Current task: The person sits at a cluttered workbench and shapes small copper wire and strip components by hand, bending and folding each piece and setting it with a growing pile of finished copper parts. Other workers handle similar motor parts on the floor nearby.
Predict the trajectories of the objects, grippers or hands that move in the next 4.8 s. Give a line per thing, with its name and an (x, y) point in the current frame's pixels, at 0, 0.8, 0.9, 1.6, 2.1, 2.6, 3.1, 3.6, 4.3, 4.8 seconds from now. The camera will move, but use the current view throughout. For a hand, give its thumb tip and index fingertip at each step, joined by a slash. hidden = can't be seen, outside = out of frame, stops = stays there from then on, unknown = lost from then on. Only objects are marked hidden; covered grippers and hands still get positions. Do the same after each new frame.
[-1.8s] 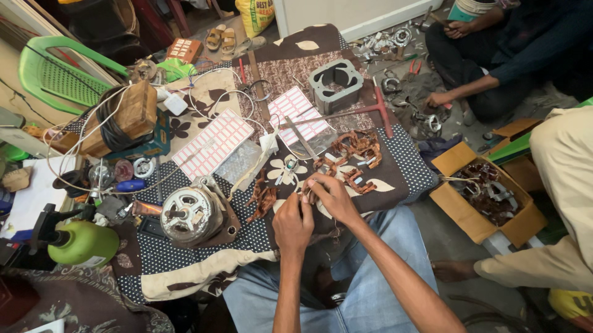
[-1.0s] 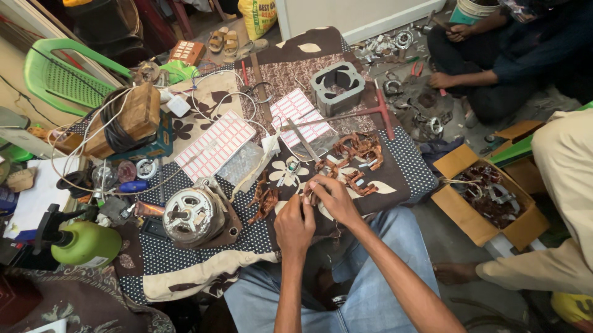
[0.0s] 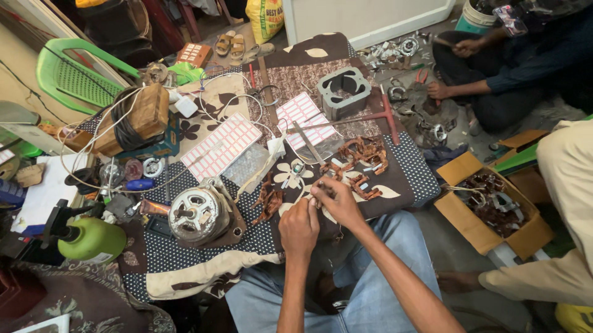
copper wire coil piece: (313, 196) (314, 195) (316, 193) (317, 192) (315, 191) (317, 193) (310, 194) (303, 194) (296, 200) (300, 193)
left hand: (313, 200)/(308, 210) (311, 197)/(309, 204) (313, 194)/(311, 203) (319, 200)/(316, 201) (315, 199)/(314, 196) (305, 196)/(317, 205) (304, 197)/(306, 195) (293, 195)/(297, 193) (277, 197)/(299, 200) (292, 198)/(301, 210)
right hand: (312, 190)/(313, 194) (314, 188)/(314, 189) (317, 185)/(317, 184) (321, 179)/(319, 193) (321, 180)/(320, 194) (322, 181)/(313, 182) (320, 184)/(315, 184) (318, 185)/(315, 195) (316, 185)/(316, 199) (308, 195)/(305, 184)

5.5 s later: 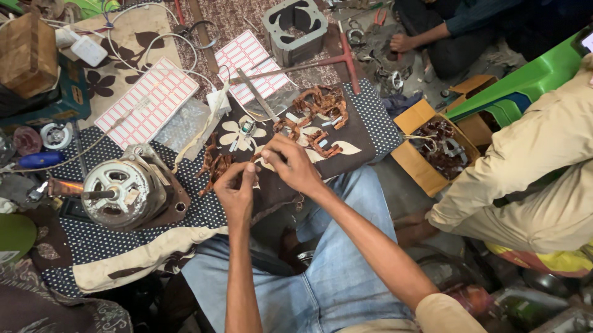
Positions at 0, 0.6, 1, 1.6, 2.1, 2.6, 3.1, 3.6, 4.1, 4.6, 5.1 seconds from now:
copper wire coil piece: (257, 158) (257, 162) (250, 168) (248, 169) (249, 165) stops
left hand: (252, 165)/(256, 167) (254, 165)/(263, 178) (236, 161)/(255, 174) (234, 160)/(253, 173) (234, 159)/(254, 169) stops
right hand: (264, 153)/(265, 154) (262, 157)/(261, 156) (259, 165)/(256, 162) (259, 167)/(254, 163) (260, 164)/(256, 161) stops

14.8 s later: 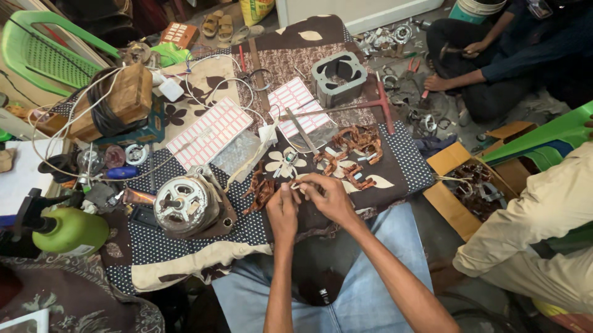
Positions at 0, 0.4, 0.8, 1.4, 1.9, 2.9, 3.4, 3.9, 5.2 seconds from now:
copper wire coil piece: (295, 186) (291, 189) (292, 182) (294, 187) (306, 188) (312, 189) (309, 189) (310, 185) (307, 181)
left hand: (285, 184)/(297, 200) (274, 186)/(294, 194) (291, 186)/(288, 179) (286, 186)/(289, 183) (305, 190)/(304, 187) (312, 194)/(312, 196) (309, 195)/(313, 203) (301, 190)/(309, 196) (302, 194)/(301, 212)
right hand: (303, 186)/(299, 181) (303, 185)/(299, 180) (303, 184)/(299, 180) (297, 192)/(294, 177) (309, 182)/(309, 184) (312, 174)/(312, 187) (306, 172)/(310, 189) (315, 167)/(311, 180) (311, 185)/(305, 176)

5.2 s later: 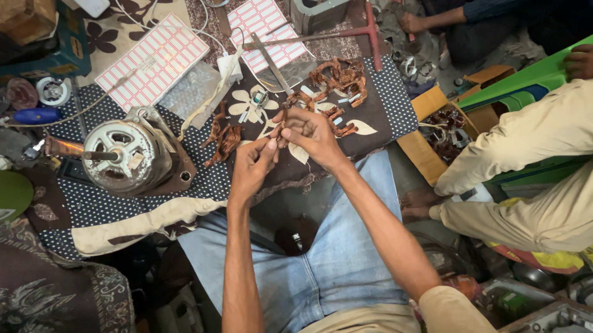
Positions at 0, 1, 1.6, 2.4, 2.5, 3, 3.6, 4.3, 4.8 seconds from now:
copper wire coil piece: hidden hidden hidden (322, 73) (322, 73) (322, 73) (319, 75) (272, 110) (270, 125)
left hand: (274, 142)/(273, 162) (245, 130)/(232, 109) (250, 130)/(251, 116) (252, 129)/(259, 122) (252, 130)/(260, 122) (251, 130)/(258, 124) (251, 130)/(258, 123) (248, 129)/(265, 130) (256, 133)/(263, 134)
right hand: (284, 132)/(277, 121) (296, 110)/(276, 108) (310, 113)/(284, 109) (338, 99)/(334, 85) (355, 92)/(351, 73) (366, 99)/(353, 89) (327, 91)/(322, 80) (275, 106)/(268, 100) (259, 128)/(255, 123)

